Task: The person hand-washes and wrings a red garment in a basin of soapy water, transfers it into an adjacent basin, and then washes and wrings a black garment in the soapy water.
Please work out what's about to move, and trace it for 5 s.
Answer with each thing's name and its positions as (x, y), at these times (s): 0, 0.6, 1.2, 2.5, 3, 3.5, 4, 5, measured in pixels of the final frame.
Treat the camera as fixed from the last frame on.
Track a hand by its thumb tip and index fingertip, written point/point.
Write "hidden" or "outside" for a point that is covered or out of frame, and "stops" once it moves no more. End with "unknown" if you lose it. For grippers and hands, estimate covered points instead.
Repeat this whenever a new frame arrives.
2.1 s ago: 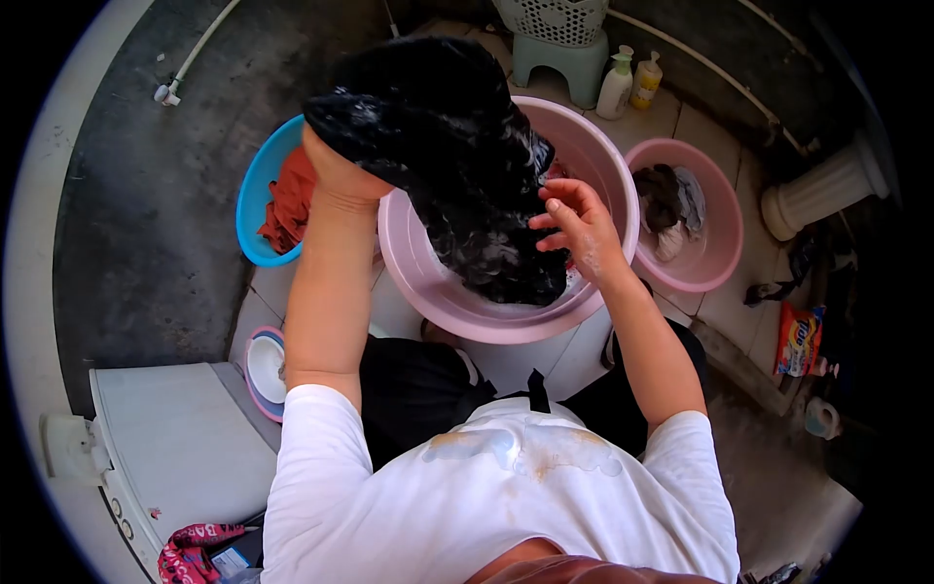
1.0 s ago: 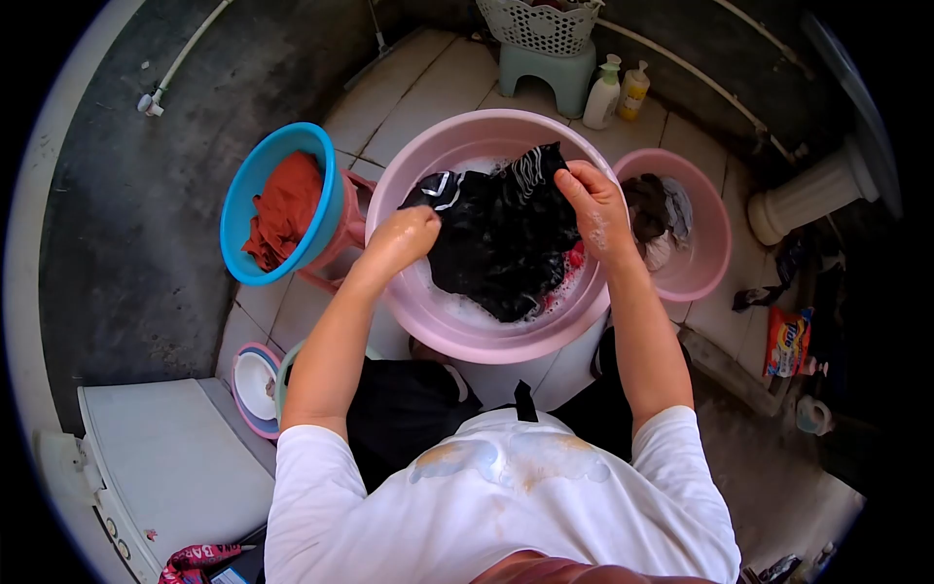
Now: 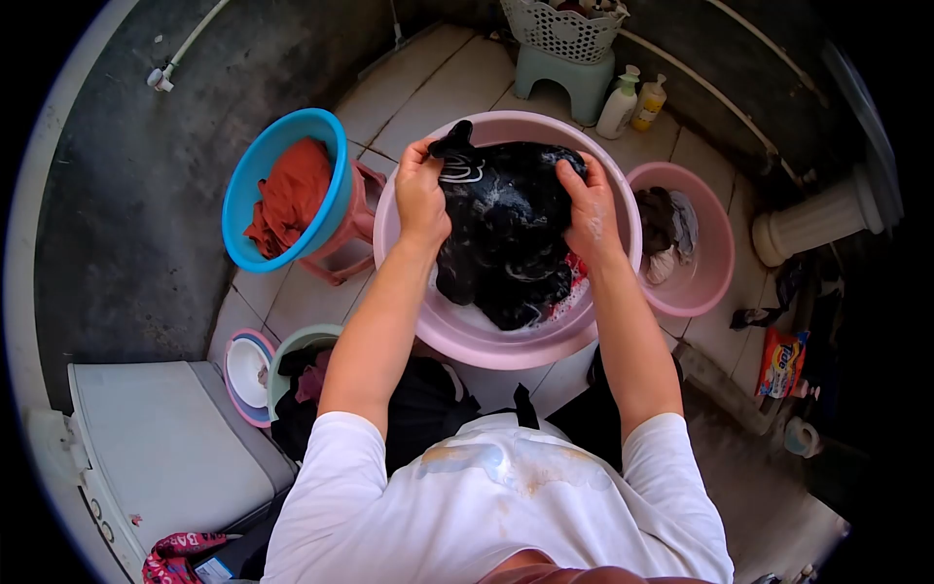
black garment with white markings: (505, 231) (509, 271) (501, 256) (515, 279) (508, 255) (517, 246) (498, 257) (487, 195)
left hand: (441, 153)/(439, 142) (500, 206)/(492, 208) (487, 203)/(502, 206) (502, 221)/(489, 221) (476, 204)/(489, 206) (459, 207)/(472, 213) (485, 152)/(497, 169) (462, 201)/(483, 188)
right hand: (562, 166)/(562, 157) (514, 217)/(522, 215) (479, 199)/(493, 190) (518, 226)/(523, 227) (464, 214)/(468, 200) (468, 202)/(459, 191) (499, 193)/(502, 162) (531, 10)/outside

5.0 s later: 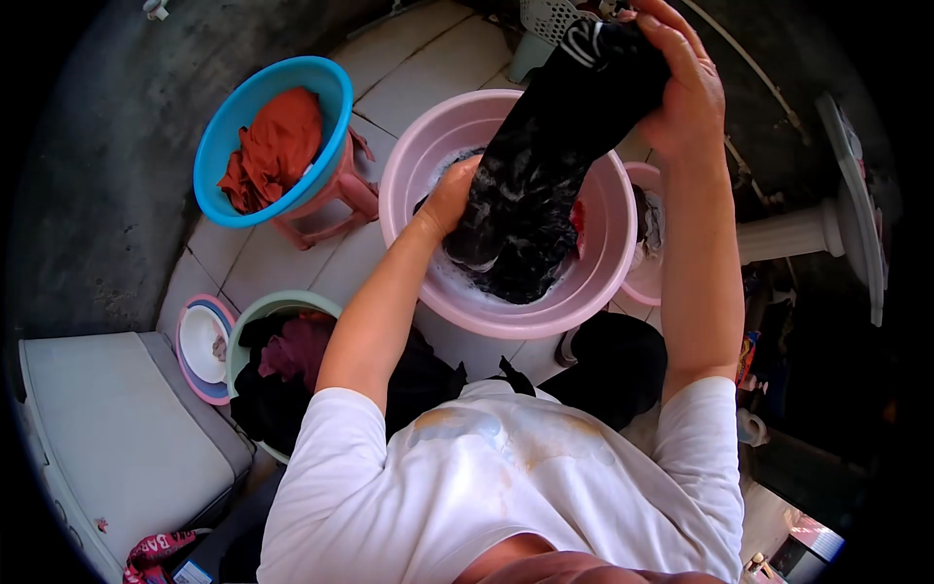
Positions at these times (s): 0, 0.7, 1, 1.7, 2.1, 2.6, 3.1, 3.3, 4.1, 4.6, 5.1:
black garment with white markings: (540, 168) (502, 250) (502, 254) (512, 231) (510, 228) (505, 235) (515, 230) (501, 214) (519, 219) (523, 206) (518, 211)
left hand: (493, 170)/(511, 161) (495, 220)/(484, 214) (486, 219)/(475, 216) (497, 195)/(508, 196) (516, 187)/(520, 194) (467, 185)/(500, 189) (526, 199)/(519, 213) (546, 230)/(540, 207) (491, 145)/(492, 145) (531, 95)/(531, 102) (435, 165)/(446, 152)
right hand: (649, 30)/(639, 9) (521, 208)/(526, 201) (523, 208)/(523, 208) (511, 178)/(517, 166) (527, 176)/(526, 168) (511, 194)/(505, 169) (535, 171)/(535, 159) (518, 191)/(523, 166) (546, 185)/(562, 158) (543, 147)/(548, 122) (577, 144)/(582, 133)

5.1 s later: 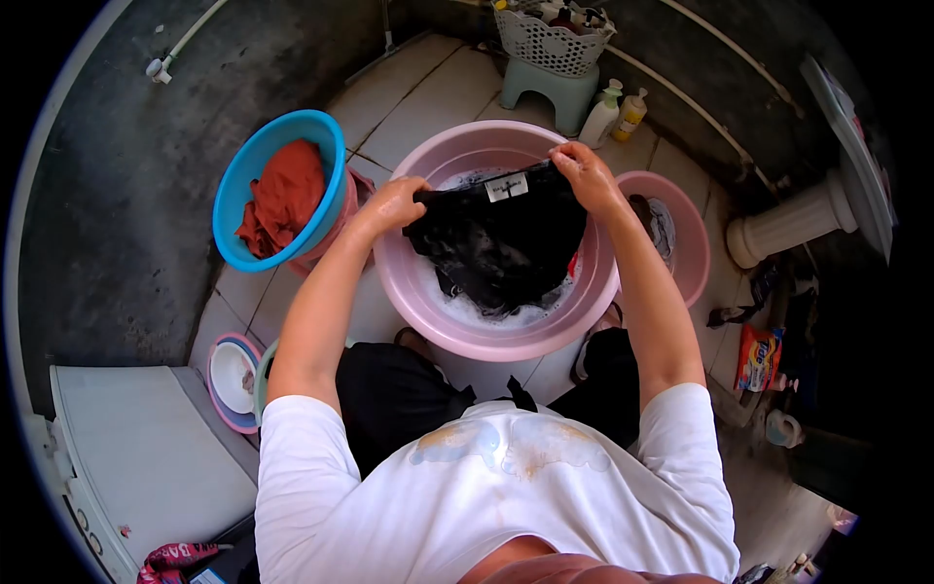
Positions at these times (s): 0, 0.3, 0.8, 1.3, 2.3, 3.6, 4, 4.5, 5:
black garment with white markings: (501, 238) (486, 244) (467, 171) (490, 231) (505, 272) (497, 220) (485, 233) (488, 241) (495, 250)
left hand: (419, 203)/(430, 190) (393, 182)/(399, 182) (361, 20)/(399, 25) unknown
right hand: (548, 164)/(554, 152) (579, 211)/(573, 189) (606, 9)/outside unknown

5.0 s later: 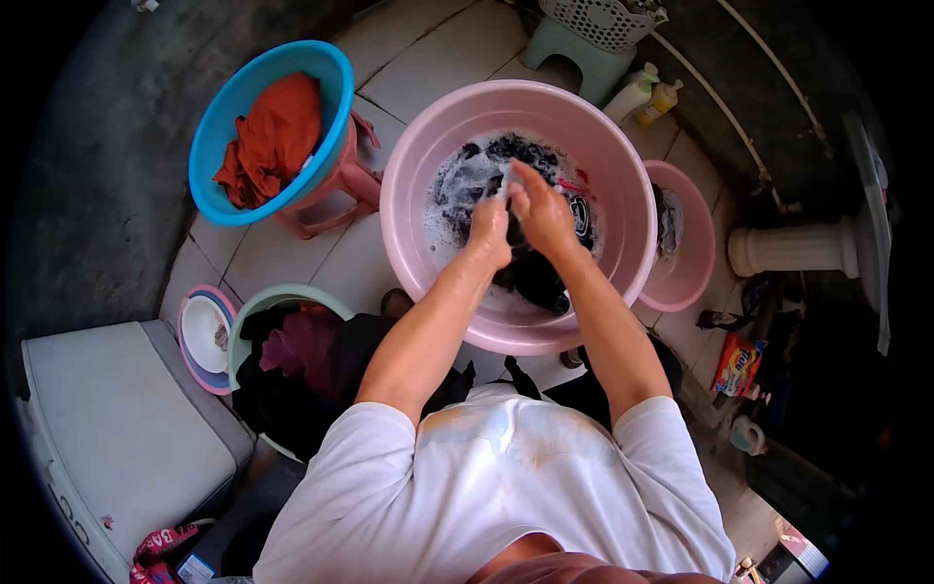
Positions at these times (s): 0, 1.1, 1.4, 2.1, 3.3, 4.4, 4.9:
black garment with white markings: (518, 226) (538, 224) (537, 239) (552, 212) (516, 222) (518, 219) (537, 213)
left hand: (506, 194)/(513, 192) (491, 196)/(507, 195) (500, 175)/(499, 173) (514, 165)/(522, 159) (476, 142)/(469, 152) (497, 187)/(511, 194) (479, 184)/(494, 194)
right hand: (515, 189)/(516, 163) (483, 216)/(486, 198) (552, 188)/(551, 182) (612, 167)/(598, 145) (528, 176)/(534, 153) (499, 177)/(497, 167) (477, 208)/(468, 194)

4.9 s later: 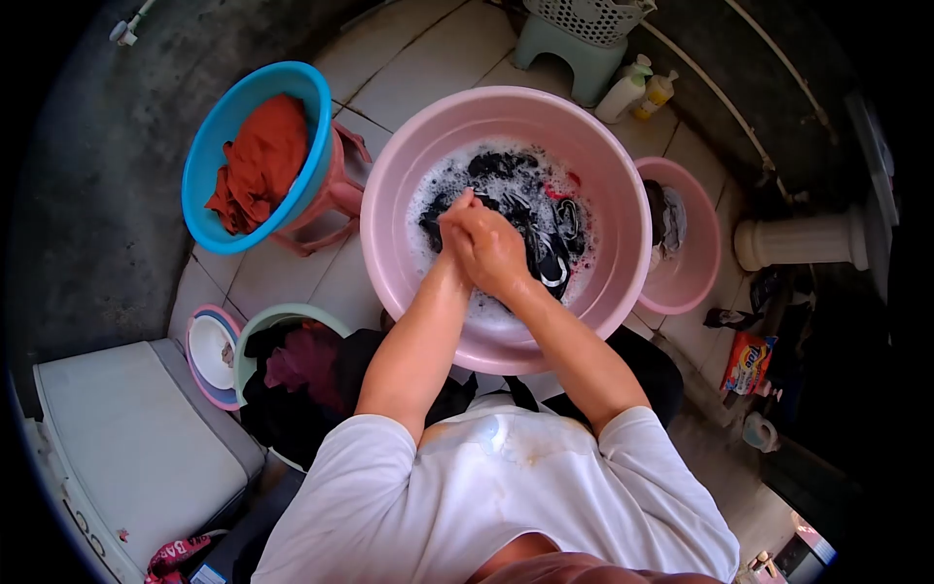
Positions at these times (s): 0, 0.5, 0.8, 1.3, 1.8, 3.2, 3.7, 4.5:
black garment with white markings: (522, 226) (505, 240) (507, 244) (526, 230) (521, 245) (540, 245) (537, 231) (536, 240)
left hand: (464, 198)/(479, 207) (477, 180)/(465, 175) (496, 198)/(480, 189) (473, 188)/(491, 197) (504, 188)/(517, 193) (504, 281)/(494, 272) (467, 159)/(471, 155) (488, 205)/(504, 204)
right hand: (456, 227)/(448, 213) (506, 191)/(513, 186) (512, 219)/(513, 210) (453, 238)/(466, 232) (520, 184)/(515, 168) (552, 236)/(534, 197) (585, 200)/(583, 195) (484, 196)/(510, 160)

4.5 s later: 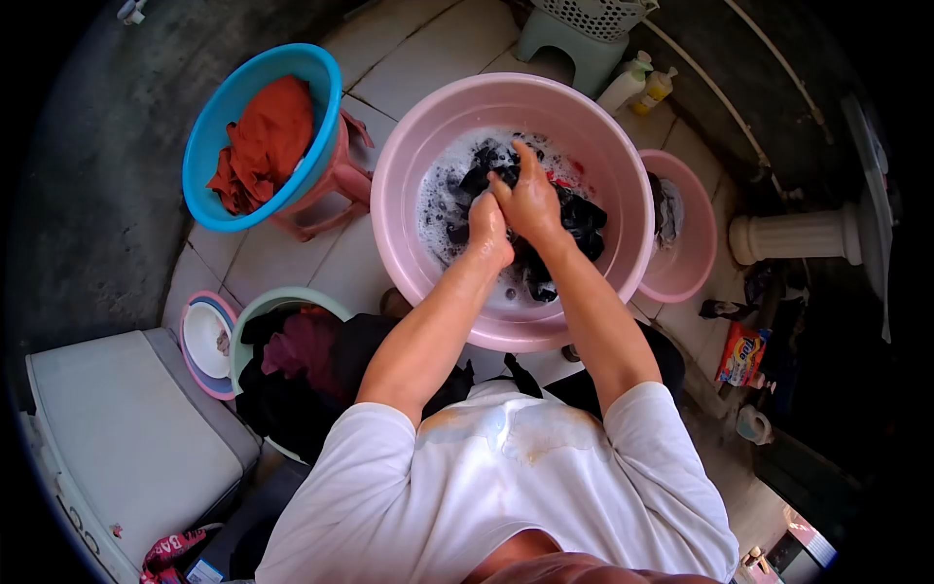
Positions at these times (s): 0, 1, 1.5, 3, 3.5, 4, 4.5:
black garment with white markings: (543, 222) (541, 221) (538, 226) (611, 166) (611, 187) (551, 232) (561, 235)
left hand: (495, 188)/(511, 188) (472, 165)/(509, 176) (501, 169)/(512, 159) (505, 211)/(508, 205) (553, 199)/(551, 164) (438, 228)/(437, 210) (418, 221)/(439, 196)
right hand: (494, 177)/(520, 144) (474, 236)/(465, 213) (535, 174)/(532, 156) unknown

